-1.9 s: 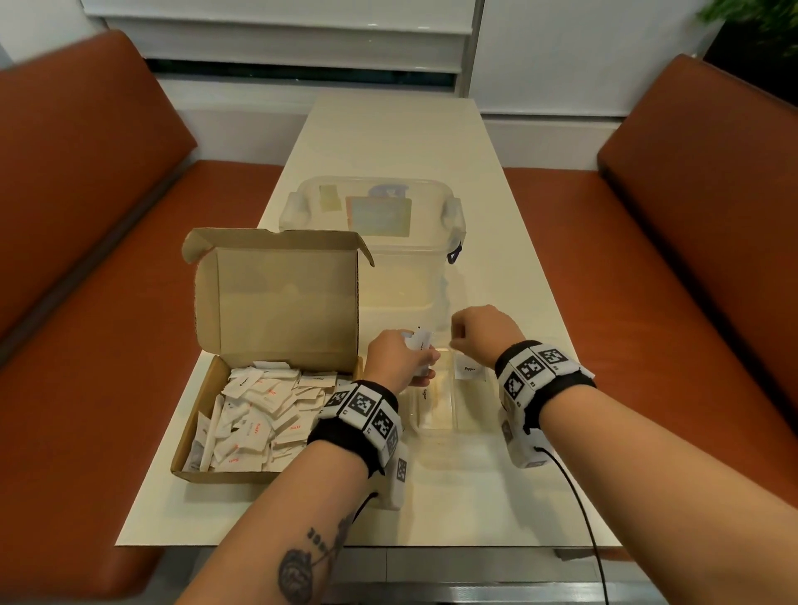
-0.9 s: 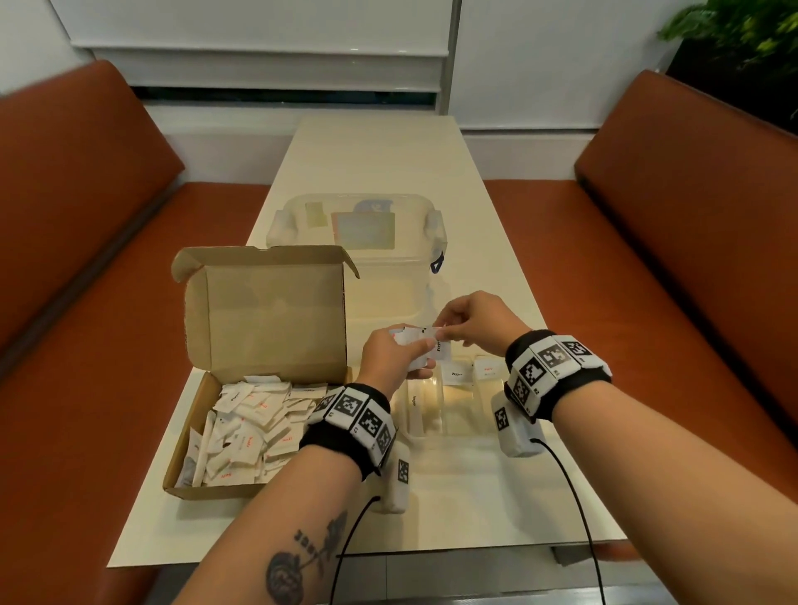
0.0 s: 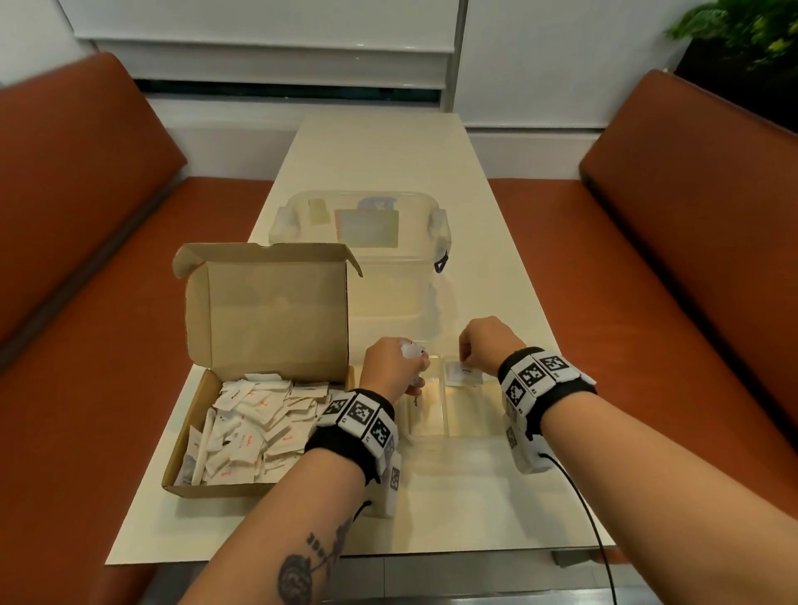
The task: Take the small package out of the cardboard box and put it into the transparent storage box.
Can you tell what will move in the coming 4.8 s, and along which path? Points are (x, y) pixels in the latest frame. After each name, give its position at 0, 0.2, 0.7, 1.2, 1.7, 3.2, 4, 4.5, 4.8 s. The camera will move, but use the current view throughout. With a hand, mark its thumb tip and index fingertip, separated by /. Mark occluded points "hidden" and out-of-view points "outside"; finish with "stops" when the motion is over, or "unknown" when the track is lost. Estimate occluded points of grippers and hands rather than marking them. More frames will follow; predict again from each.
white packet with black print: hidden hidden hidden hidden (440, 352) (450, 373) (460, 378) stops
white packet with red print: hidden hidden hidden hidden hidden hidden (428, 338) (440, 349) (444, 343)
left hand: (427, 363)/(429, 361) (425, 364)/(429, 363) (426, 367)/(427, 360) (443, 360)/(436, 352) (416, 339)/(423, 331) (423, 360)/(422, 350) (419, 328)/(423, 334) (418, 337)/(420, 333) (437, 345)/(432, 334)
right hand: (467, 356)/(463, 357) (464, 351)/(459, 351) (465, 352)/(458, 355) (421, 343)/(423, 342) (442, 334)/(442, 335) (460, 357)/(463, 363) (425, 350)/(426, 326) (449, 335)/(442, 334) (442, 338)/(450, 329)

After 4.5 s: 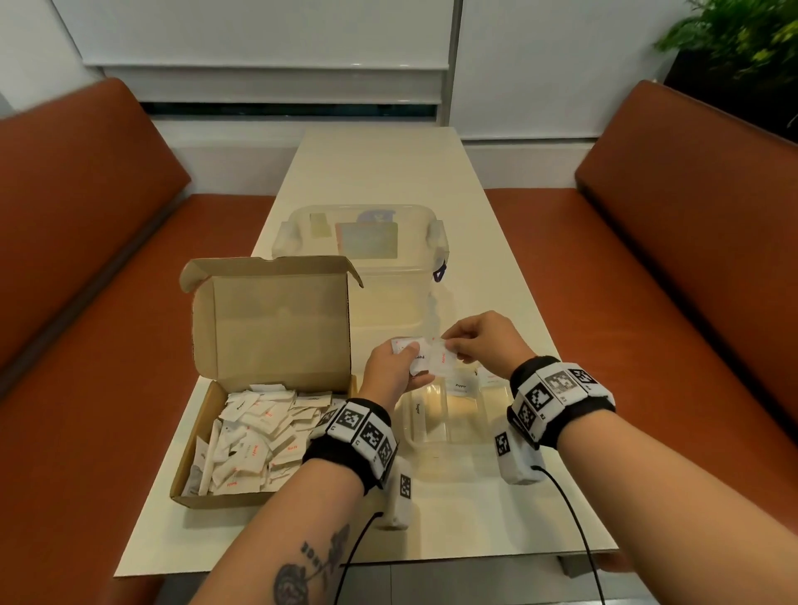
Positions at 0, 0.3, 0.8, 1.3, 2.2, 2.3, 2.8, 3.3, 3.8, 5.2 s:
bunch of small white packets: (409, 352) (417, 351) (416, 371) (416, 369) (405, 363) (404, 361) (403, 356) (407, 353) (401, 356) (397, 362)
white packet with red print: (440, 357) (444, 350) (493, 370) (488, 374) hidden hidden hidden hidden hidden hidden
white packet with black print: hidden hidden hidden hidden (423, 368) (424, 368) (425, 375) (439, 366) (434, 353) (461, 387)
left hand: (419, 345)/(420, 342) (437, 352)/(432, 342) (423, 368)/(421, 357) (425, 370)/(422, 357) (417, 346)/(421, 354) (417, 350)/(419, 351) (419, 351)/(413, 342) (424, 354)/(418, 342) (421, 357)/(411, 347) (423, 362)/(411, 353)
right hand: (449, 342)/(442, 341) (442, 345)/(449, 336) (497, 359)/(501, 358) (504, 361)/(497, 367) (435, 366)/(435, 350) (436, 364)/(438, 351) (429, 372)/(440, 356) (446, 347)/(440, 348) (436, 355)/(448, 354) (415, 364)/(426, 358)

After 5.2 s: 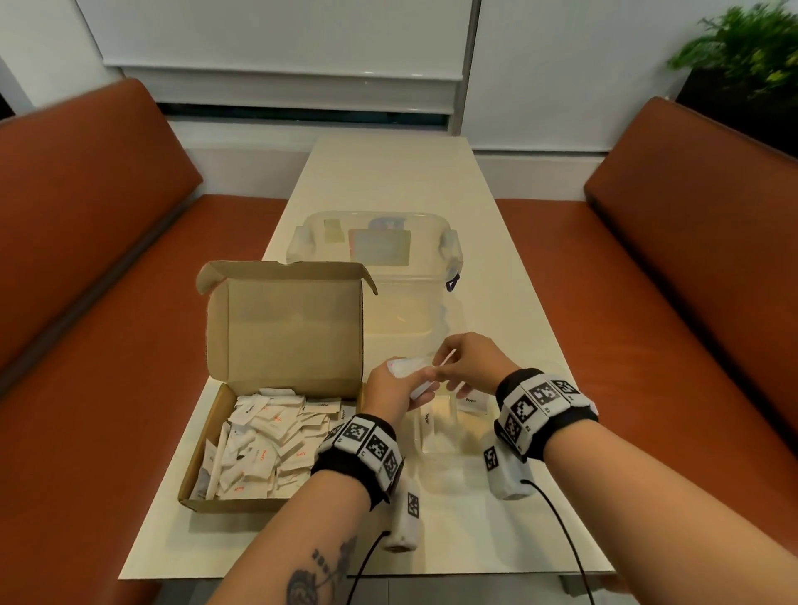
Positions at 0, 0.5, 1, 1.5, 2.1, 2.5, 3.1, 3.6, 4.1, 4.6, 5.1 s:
bunch of small white packets: (409, 371) (426, 375) (421, 371) (417, 365) (424, 375) (425, 376) (425, 372) (421, 360) (425, 365) (420, 369) (420, 370)
white packet with red print: hidden hidden (450, 376) (449, 360) (501, 386) (497, 387) (500, 390) (504, 393) (504, 393) hidden hidden
white packet with red print: hidden hidden hidden hidden hidden hidden (440, 382) (455, 382) (459, 378) (500, 388) (497, 389)
left hand: (435, 371)/(423, 362) (430, 354)/(436, 359) (436, 376)/(432, 364) (431, 373)/(425, 356) (430, 378)/(424, 362) (429, 378)/(426, 363) (432, 372)/(427, 359) (436, 365)/(434, 355) (446, 373)/(439, 360) (442, 378)/(432, 366) (440, 380)/(430, 365)
right hand: (427, 373)/(438, 368) (441, 380)/(451, 371) (459, 362)/(460, 357) (458, 360)/(461, 358) (516, 369)/(514, 376) (515, 369)/(509, 372) (460, 363)/(475, 368) (459, 364)/(452, 363) (459, 369)/(466, 368) (513, 374)/(506, 377) (515, 372)/(506, 378)

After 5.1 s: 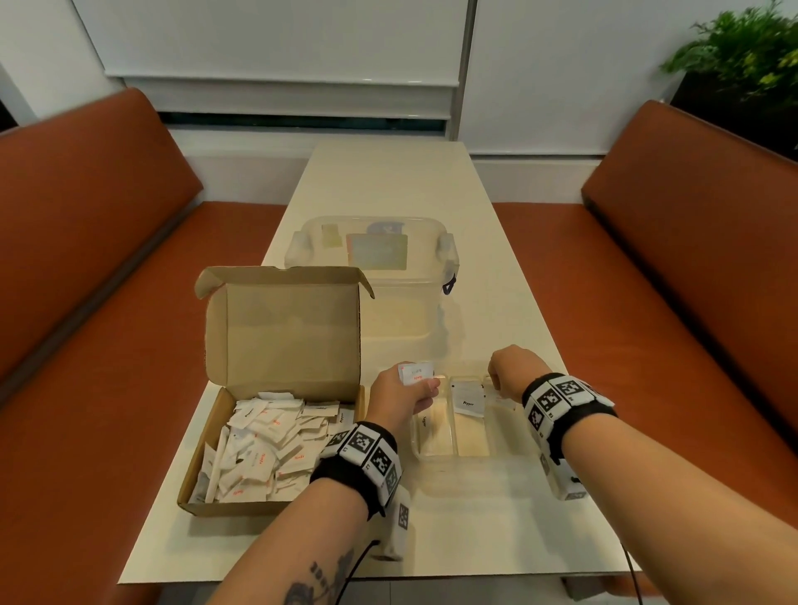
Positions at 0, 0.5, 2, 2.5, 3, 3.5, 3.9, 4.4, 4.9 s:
white packet with red print: hidden hidden (472, 389) (498, 395) stops
white packet with green logo: hidden (424, 373) (445, 372) (431, 377) (433, 379) (460, 372) (547, 391) (538, 405) (534, 410)
left hand: (436, 382)/(427, 368) (456, 397)/(448, 377) (453, 390)/(450, 381) (438, 394)/(437, 386) (440, 394)/(440, 388) (459, 387)/(453, 382) (400, 390)/(405, 384) stops
right hand: (512, 374)/(502, 380) (437, 365)/(442, 367) (470, 375)/(467, 371) (515, 384)/(507, 387) (516, 382)/(507, 383) (466, 371)/(468, 375) (562, 385)/(556, 381) (553, 378)/(543, 379) (544, 398)/(540, 404)

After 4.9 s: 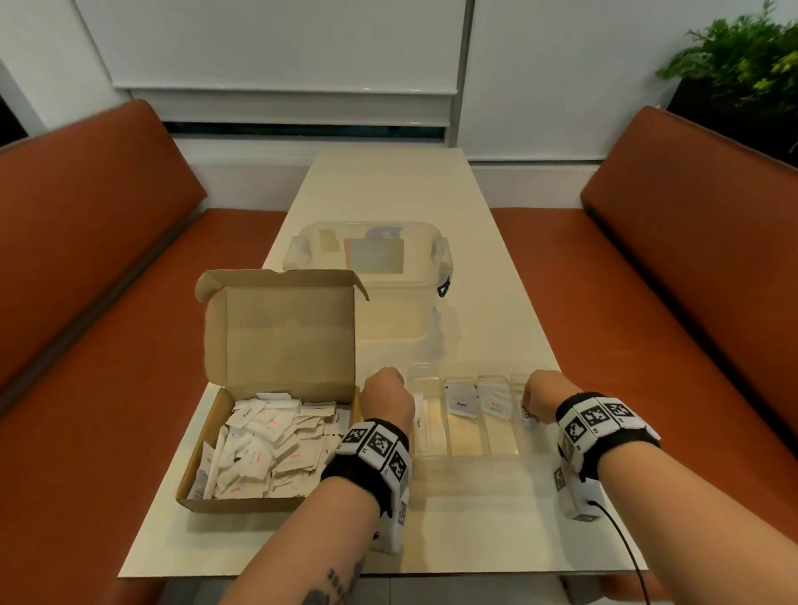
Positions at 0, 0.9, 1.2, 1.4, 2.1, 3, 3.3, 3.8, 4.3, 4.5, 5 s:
bunch of white packets with a stick sachet: hidden hidden hidden hidden (295, 384) (438, 371) (460, 379) (454, 363) (453, 364) (453, 363) (446, 369)
white packet with red print: hidden hidden hidden hidden hidden hidden hidden hidden hidden (470, 366) (474, 386)
left hand: (399, 394)/(402, 389) (206, 406)/(202, 416) (184, 422)/(194, 426) (185, 420)/(193, 422) (219, 393)/(224, 396) (422, 340)/(428, 340) (445, 348)/(456, 350) (459, 363)/(457, 354) (460, 367)/(459, 354) (458, 366)/(458, 355) (460, 379)/(457, 364)
right hand: (536, 398)/(533, 404) (270, 421)/(275, 406) (267, 455)/(268, 415) (268, 434)/(273, 424) (299, 390)/(303, 390) (446, 397)/(449, 381) (470, 393)/(467, 385) (474, 368)/(482, 357) (482, 354)/(481, 354) (482, 355)/(482, 353) (469, 364)/(469, 361)

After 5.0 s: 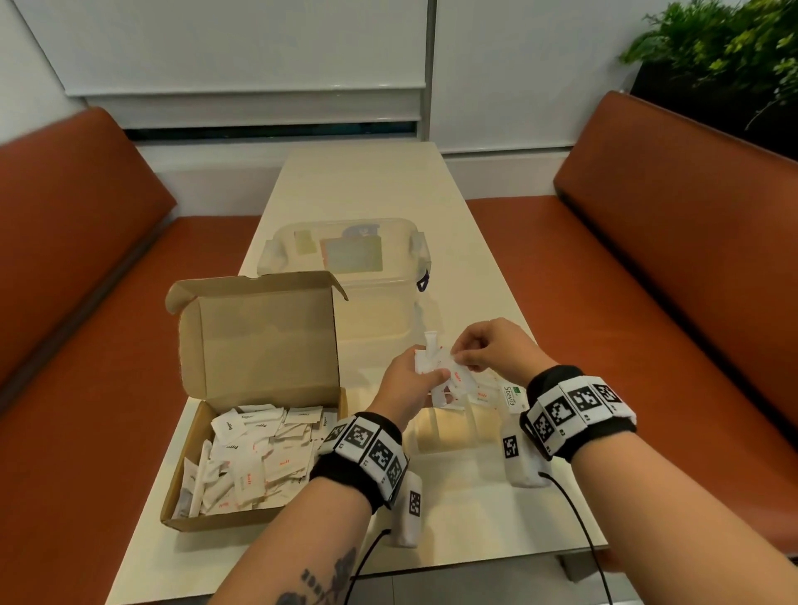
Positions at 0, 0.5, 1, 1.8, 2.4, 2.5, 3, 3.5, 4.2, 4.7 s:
bunch of white packets with a stick sachet: (431, 363) (420, 383) (420, 386) (420, 384) (419, 375) (423, 376) (422, 380) (416, 385) (418, 385) (409, 376)
white packet with red print: (460, 378) (494, 383) (476, 387) (481, 396) (481, 396) (481, 396) (481, 396) hidden hidden hidden
white packet with red print: hidden hidden hidden hidden (446, 387) (452, 391) (450, 390) (475, 390) (481, 399) (481, 399)
left hand: (446, 372)/(441, 357) (427, 389)/(427, 375) (428, 394)/(429, 382) (432, 394)/(431, 382) (429, 368)/(430, 365) (437, 370)/(435, 369) (434, 378)/(432, 372) (427, 380)/(425, 373) (429, 383)/(425, 380) (409, 362)/(420, 365)
right hand: (454, 356)/(454, 353) (493, 373)/(491, 376) (493, 378)/(485, 381) (464, 369)/(467, 372) (458, 368)/(452, 368) (455, 370)/(449, 369) (450, 378)/(457, 377) (488, 383)/(483, 383) (453, 371)/(456, 374) (444, 374)/(441, 373)

